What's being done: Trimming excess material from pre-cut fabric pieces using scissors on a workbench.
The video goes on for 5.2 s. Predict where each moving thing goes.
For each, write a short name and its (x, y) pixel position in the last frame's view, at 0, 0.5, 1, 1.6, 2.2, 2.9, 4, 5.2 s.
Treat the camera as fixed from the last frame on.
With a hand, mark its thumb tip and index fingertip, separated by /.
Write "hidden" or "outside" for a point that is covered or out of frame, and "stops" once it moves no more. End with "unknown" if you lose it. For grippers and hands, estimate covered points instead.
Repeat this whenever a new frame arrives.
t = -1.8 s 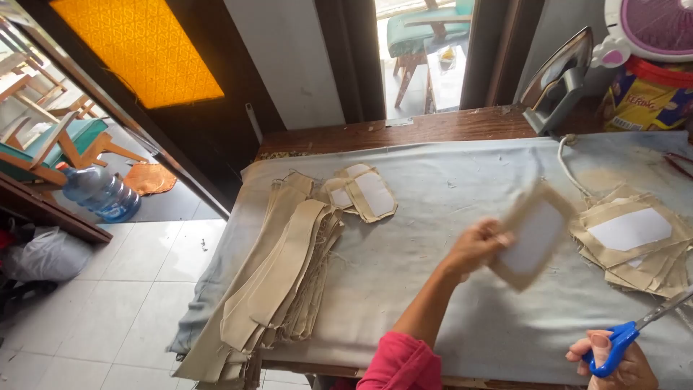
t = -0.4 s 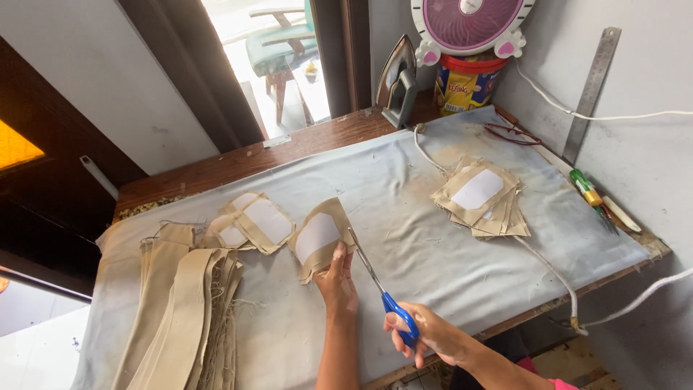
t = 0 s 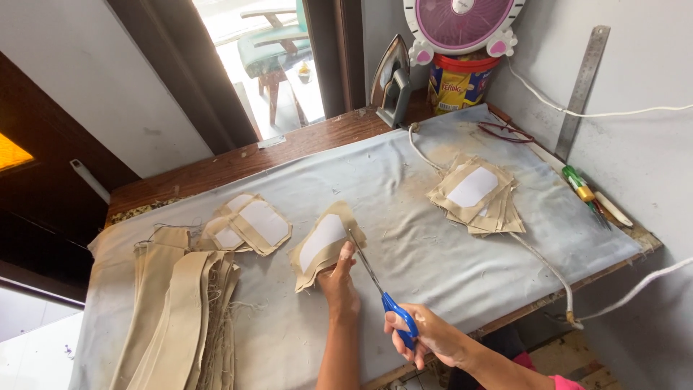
blue-handled scissors: (383, 294) (383, 280) (386, 279) (386, 283) (382, 272) (384, 276) (382, 283) (385, 282)
beige fabric piece with white patch: (326, 243) (327, 249) (328, 248) (328, 248) (325, 246) (328, 246) (308, 247) (319, 245)
left hand: (349, 245)/(342, 238) (341, 246)/(338, 235) (343, 246)/(340, 234) (342, 245)/(338, 235) (335, 245)/(338, 237) (335, 245)/(337, 236) (314, 249)/(310, 242) (328, 250)/(319, 237)
right hand: (384, 316)/(389, 334) (386, 303)/(389, 319) (391, 304)/(396, 318) (389, 310)/(395, 320) (384, 296)/(390, 310) (387, 303)/(384, 309) (386, 305)/(393, 318) (388, 310)/(393, 318)

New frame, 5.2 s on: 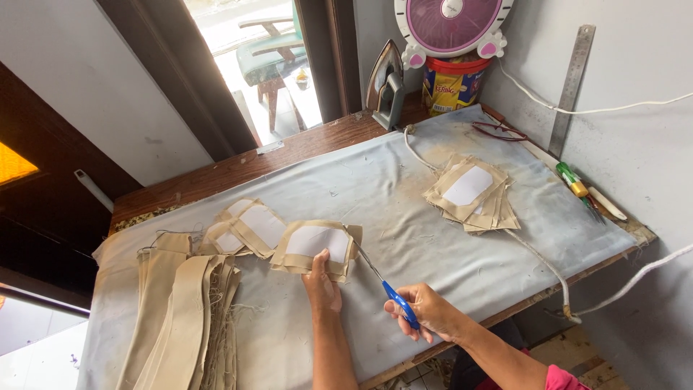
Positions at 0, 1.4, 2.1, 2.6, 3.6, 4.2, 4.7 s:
beige fabric piece with white patch: (317, 246) (311, 237) (321, 238) (321, 237) (333, 239) (343, 241) (342, 240)
left hand: (326, 251)/(317, 239) (309, 248)/(301, 238) (321, 249)/(312, 235) (320, 249)/(311, 235) (330, 250)/(324, 238) (341, 252)/(337, 239) (339, 250)/(334, 237)
right hand: (386, 308)/(391, 316) (387, 301)/(392, 314) (388, 302)/(394, 315) (389, 303)/(394, 314) (391, 302)/(394, 313) (392, 293)/(395, 309) (392, 299)/(394, 309)

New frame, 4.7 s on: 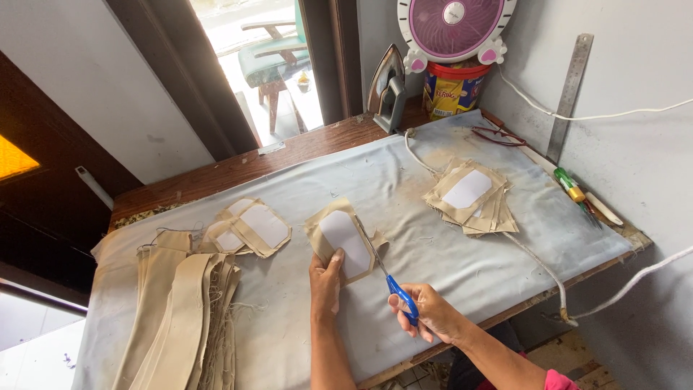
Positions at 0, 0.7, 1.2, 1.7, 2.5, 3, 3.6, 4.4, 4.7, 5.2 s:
blue-handled scissors: (388, 274) (388, 269) (389, 271) (390, 272) (412, 289) (413, 288) (414, 292) (403, 292) (413, 293) (416, 294)
beige fabric piece with white patch: (342, 241) (348, 243) (348, 244) (351, 247) (361, 270) (364, 270) (361, 270) (350, 273) (363, 276) (370, 281)
left hand: (339, 251)/(334, 238) (346, 254)/(345, 242) (345, 254)/(345, 244) (348, 258)/(349, 248) (357, 265)/(362, 257) (360, 265)/(364, 258) (359, 265)/(362, 260) (308, 251)/(357, 245) (360, 265)/(363, 259) (368, 271)/(373, 265)
right hand: (391, 299)/(392, 309) (390, 293)/(393, 306) (391, 298)/(394, 308) (391, 298)/(396, 308) (421, 313)/(422, 331) (420, 309)/(423, 328) (421, 318)/(424, 330) (406, 320)/(409, 330) (424, 316)/(417, 334) (423, 316)/(423, 334)

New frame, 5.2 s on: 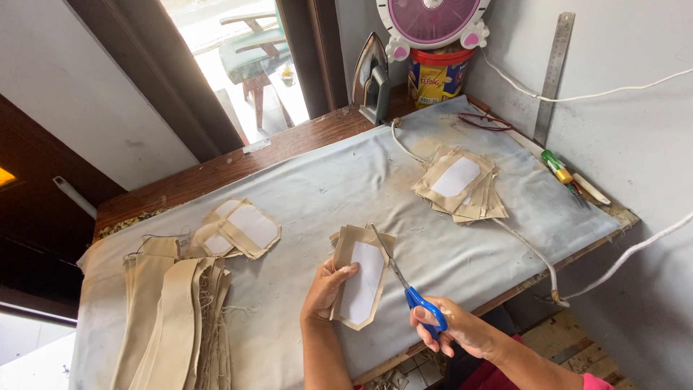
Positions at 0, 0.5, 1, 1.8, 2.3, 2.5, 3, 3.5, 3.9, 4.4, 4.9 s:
blue-handled scissors: (406, 286) (409, 288) (406, 277) (406, 279) (397, 287) (395, 280) (394, 279) (397, 282) (401, 274) (403, 273) (413, 259)
beige fabric piece with white patch: (360, 276) (360, 276) (348, 238) (360, 244) (333, 242) (337, 242) (336, 242) (335, 242) (345, 243) (348, 245) (320, 243)
left hand: (357, 267)/(362, 260) (357, 266)/(360, 261) (297, 260)/(328, 260) (363, 279)/(372, 235) (346, 247)/(361, 237) (351, 249)/(363, 242) (351, 247)/(363, 240) (348, 248)/(361, 240) (361, 251)/(386, 258) (363, 253)/(381, 250) (326, 244)/(333, 237)
right hand: (413, 309)/(415, 326) (417, 315)/(420, 329) (407, 300)/(409, 318) (407, 304)/(405, 320) (401, 316)/(400, 327) (396, 307)/(396, 320) (396, 305)/(398, 321) (401, 311)/(395, 318) (401, 298)/(402, 314) (403, 297)/(404, 314) (409, 285)/(411, 301)

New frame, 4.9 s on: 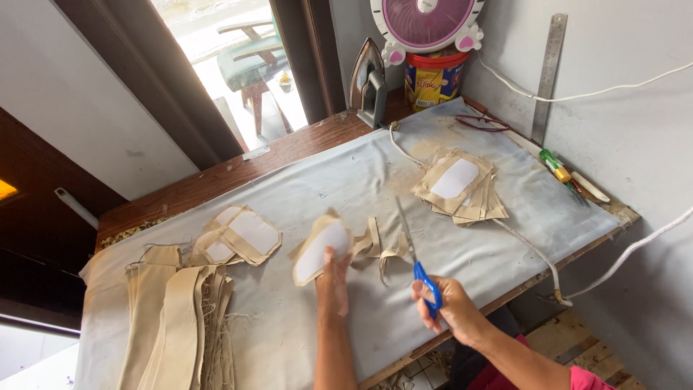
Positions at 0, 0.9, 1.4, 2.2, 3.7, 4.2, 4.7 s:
blue-handled scissors: (416, 261) (429, 236) (426, 235) (388, 309) (390, 323) stops
beige fabric piece with white patch: (323, 248) (346, 252) (351, 249) (317, 254) (318, 258) (319, 257) (304, 257)
beige fabric scraps: (379, 246) (432, 388) hidden hidden hidden hidden hidden
left hand: (328, 248)/(335, 242) (415, 388)/(427, 366) (347, 258)/(319, 247) (309, 264)/(312, 254) (303, 264)/(308, 258) (305, 263)/(309, 259) (304, 264)/(300, 254)
right hand: (413, 288)/(416, 303) (424, 253)/(422, 269) (421, 256)/(420, 270) (398, 333)/(405, 351) (395, 351)/(408, 363) stops

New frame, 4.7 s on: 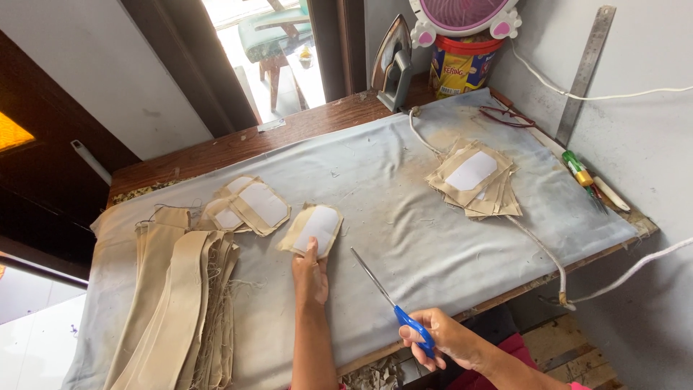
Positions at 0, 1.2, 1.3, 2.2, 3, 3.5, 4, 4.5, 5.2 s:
blue-handled scissors: (393, 304) (383, 308) (383, 308) (396, 300) (396, 303) (402, 306) (402, 306) (400, 307) (422, 289)
beige fabric piece with white patch: (313, 231) (330, 224) (330, 224) (326, 228) (325, 228) (320, 236) (318, 238) (317, 238) (271, 216)
left hand: (312, 238)/(308, 228) (312, 235)/(331, 222) (312, 235)/(330, 222) (316, 236)/(320, 228) (314, 236)/(317, 229) (309, 240)/(310, 231) (308, 242)/(309, 235) (307, 241)/(308, 237) (302, 228)/(297, 222)
right hand: (399, 332)/(410, 344) (388, 336)/(397, 345) (389, 336)/(399, 346) (403, 327)/(408, 344) (401, 332)/(409, 342) (412, 332)/(419, 346) (410, 336)/(421, 346) (404, 336)/(420, 343) (425, 321)/(427, 331)

